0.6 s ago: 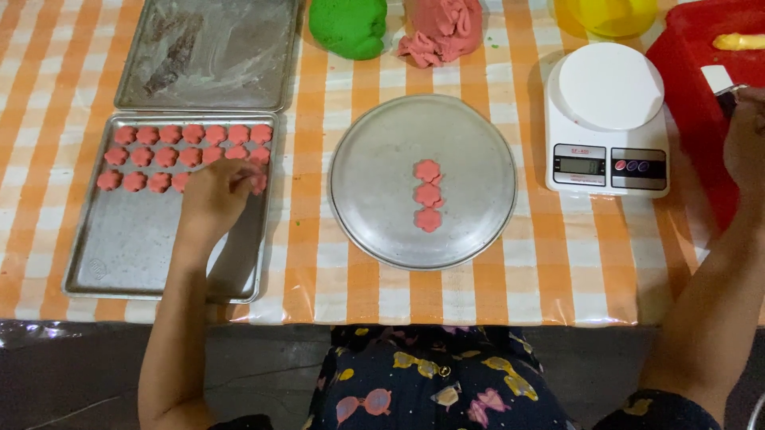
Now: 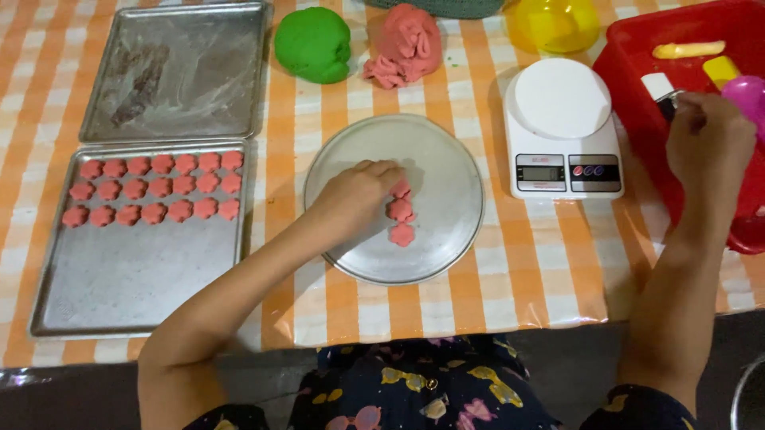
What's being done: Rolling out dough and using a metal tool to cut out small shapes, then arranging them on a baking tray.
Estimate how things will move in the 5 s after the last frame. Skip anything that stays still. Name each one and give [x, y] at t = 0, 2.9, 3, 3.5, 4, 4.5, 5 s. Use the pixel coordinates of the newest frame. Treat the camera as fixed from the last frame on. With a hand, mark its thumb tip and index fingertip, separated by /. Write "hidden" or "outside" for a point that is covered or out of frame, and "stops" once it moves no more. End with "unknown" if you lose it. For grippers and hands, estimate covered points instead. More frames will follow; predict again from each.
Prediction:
pink flower-shaped dough cutout: [400, 189] [63, 236] [64, 232] [60, 239] stops
pink flower-shaped dough cutout: [399, 210] [399, 210] [399, 210] [399, 210] [400, 210] [395, 189] [317, 195]
left hand: [377, 203]/[401, 182] [50, 238]/[68, 233] [56, 238]/[58, 226] [383, 212]/[387, 196] [398, 212]/[399, 210] [392, 184]/[409, 171] [322, 200]/[326, 190]
right hand: [693, 104]/[679, 97] [667, 90]/[673, 91] [679, 106]/[661, 95] [682, 99]/[671, 95] [679, 98]/[668, 91] [681, 96]/[667, 91] [673, 95]/[688, 70]

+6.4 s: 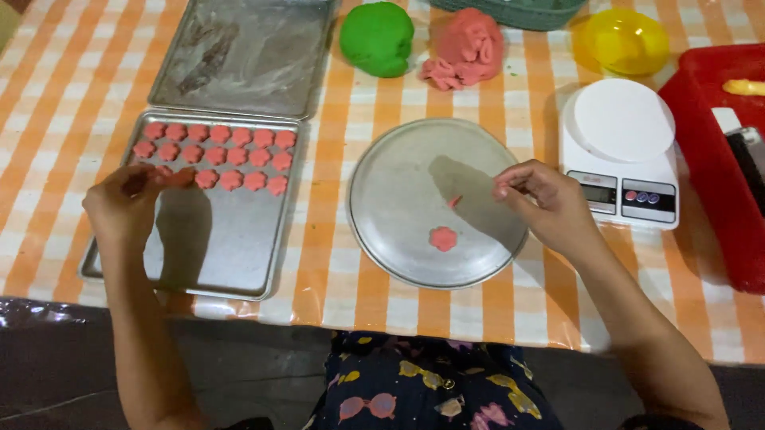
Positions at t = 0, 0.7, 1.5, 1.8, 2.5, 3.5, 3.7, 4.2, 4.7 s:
pink flower-shaped dough cutout: [160, 177] [151, 195] stops
pink flower-shaped dough cutout: [442, 239] [442, 239] [442, 239] [448, 240] [427, 235] [178, 196] stops
left hand: [157, 180]/[155, 173] [137, 197]/[144, 192] [365, 208]/[375, 201] [445, 245]/[445, 234] [426, 243]/[431, 233] [174, 194]/[169, 188] [172, 192]/[171, 189] [175, 191]/[165, 192] [269, 162]/[269, 158]
right hand: [501, 190]/[498, 186] [494, 198]/[490, 195] [488, 203]/[479, 198] [481, 209]/[475, 205] [483, 207]/[478, 203] [484, 207]/[473, 202] [484, 208]/[473, 204] [476, 201]/[455, 201] [469, 119]/[478, 129]

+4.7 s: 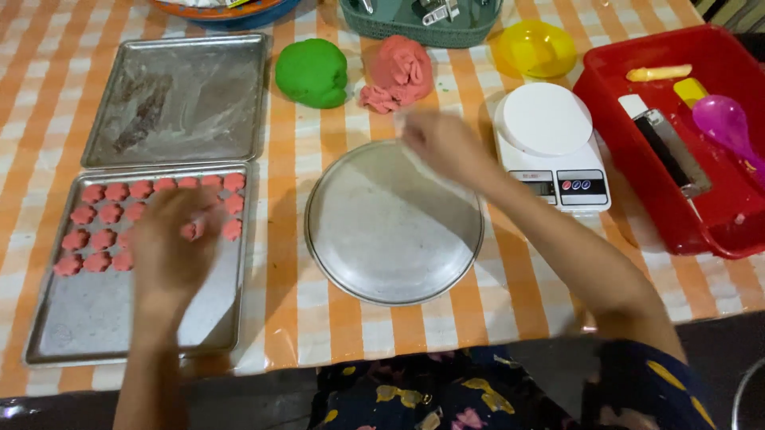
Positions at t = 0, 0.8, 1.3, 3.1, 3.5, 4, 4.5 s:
large pink dough lump: [402, 67] [388, 58] [402, 58] [418, 65] stops
small pink dough portion: [379, 99] [373, 80] [385, 74] [574, 115] [574, 115] [554, 99] [533, 150]
left hand: [218, 209]/[218, 204] [380, 117]/[374, 85] [383, 84]/[384, 79] [297, 83]/[254, 8] [346, 79]/[326, 21] [404, 62]/[406, 28] [562, 168]/[574, 89]
right hand: [410, 137]/[420, 145] [377, 74]/[389, 38] [433, 13]/[424, 16] [620, 169]/[600, 173] [601, 202]/[568, 185] [549, 114]/[555, 81] [603, 129]/[558, 126]

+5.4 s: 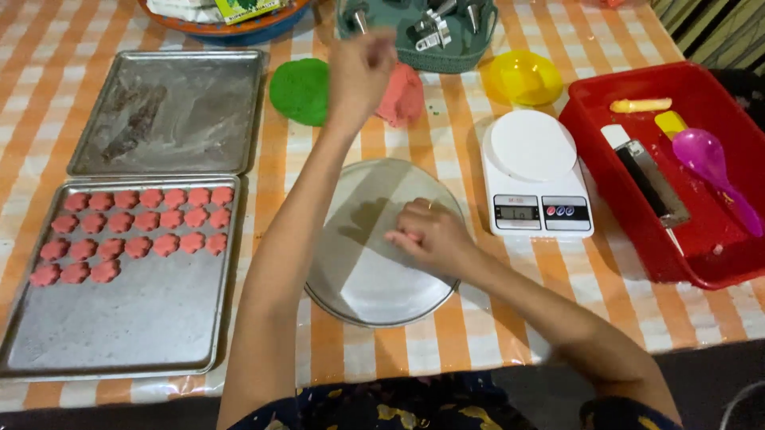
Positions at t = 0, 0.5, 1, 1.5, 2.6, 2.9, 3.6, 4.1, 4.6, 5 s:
small pink dough portion: [409, 238] [402, 236] [410, 229] [410, 229] [414, 221] [399, 186] [404, 191] [397, 197] [402, 193] [434, 175]
metal dough cutter with holes: [651, 183] [651, 183] [658, 184] [662, 184] [693, 166] [695, 181] stops
left hand: [386, 58]/[394, 36] [394, 116]/[391, 118] [393, 110]/[381, 104] [408, 131]/[418, 111] [435, 192]/[416, 215] [388, 119]/[407, 149] [452, 165]/[450, 162] [344, 110]/[372, 169] [370, 131]/[385, 53] [467, 167]/[453, 96]
right hand: [386, 233]/[416, 239] [387, 231]/[413, 239] [602, 147]/[603, 152] [675, 218]/[687, 187] [660, 173]/[682, 154] [382, 213]/[390, 166] [491, 93]/[435, 56] [433, 166]/[390, 197] [436, 119]/[395, 180] [508, 103]/[447, 151]

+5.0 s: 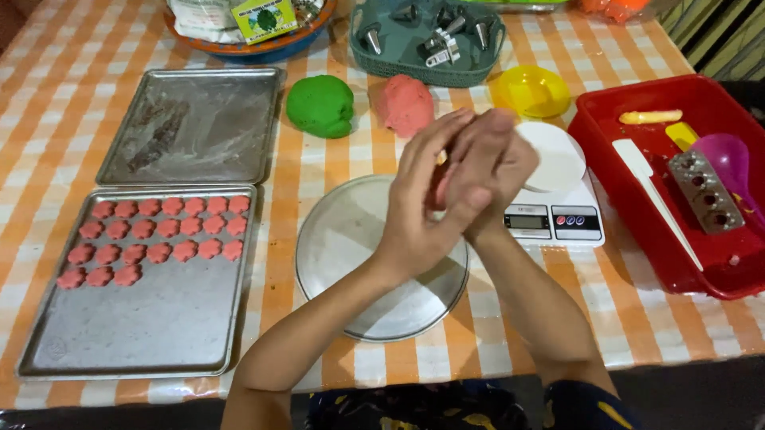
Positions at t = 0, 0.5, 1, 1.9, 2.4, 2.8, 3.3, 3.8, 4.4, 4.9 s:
small pink dough portion: [442, 185] [411, 196] [438, 205] [415, 200] [438, 188] [420, 171] [421, 180] [433, 187] [442, 182] [390, 186]
left hand: [474, 178]/[460, 111] [389, 124]/[409, 166] [439, 169]/[458, 171] [381, 113]/[424, 107] [418, 146]/[436, 131] [408, 120]/[423, 100] [399, 139]/[415, 150] [405, 138]/[408, 107] [420, 142]/[456, 128] [328, 122]/[363, 65]
right hand: [513, 117]/[455, 162] [445, 116]/[411, 170] [489, 97]/[452, 77] [419, 133]/[415, 179] [470, 112]/[455, 172] [432, 157]/[415, 124] [439, 139]/[423, 73] [423, 120]/[412, 76] [463, 106]/[452, 41] [409, 145]/[381, 150]

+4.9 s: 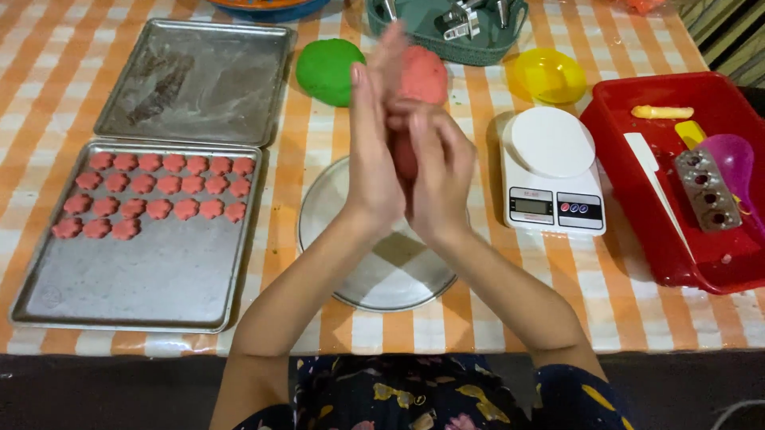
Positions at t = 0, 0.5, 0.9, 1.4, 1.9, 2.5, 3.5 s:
small pink dough portion: [405, 155] [409, 198] [408, 194] [407, 190] [406, 186] [421, 188] hidden
left hand: [360, 74]/[398, 17] [381, 226]/[349, 174] [399, 283]/[357, 213] stops
right hand: [437, 109]/[406, 113] [388, 188]/[388, 187] [331, 244]/[335, 191] [320, 185]/[330, 153] [363, 161]/[362, 138] [397, 167]/[396, 138] [336, 247]/[326, 198]

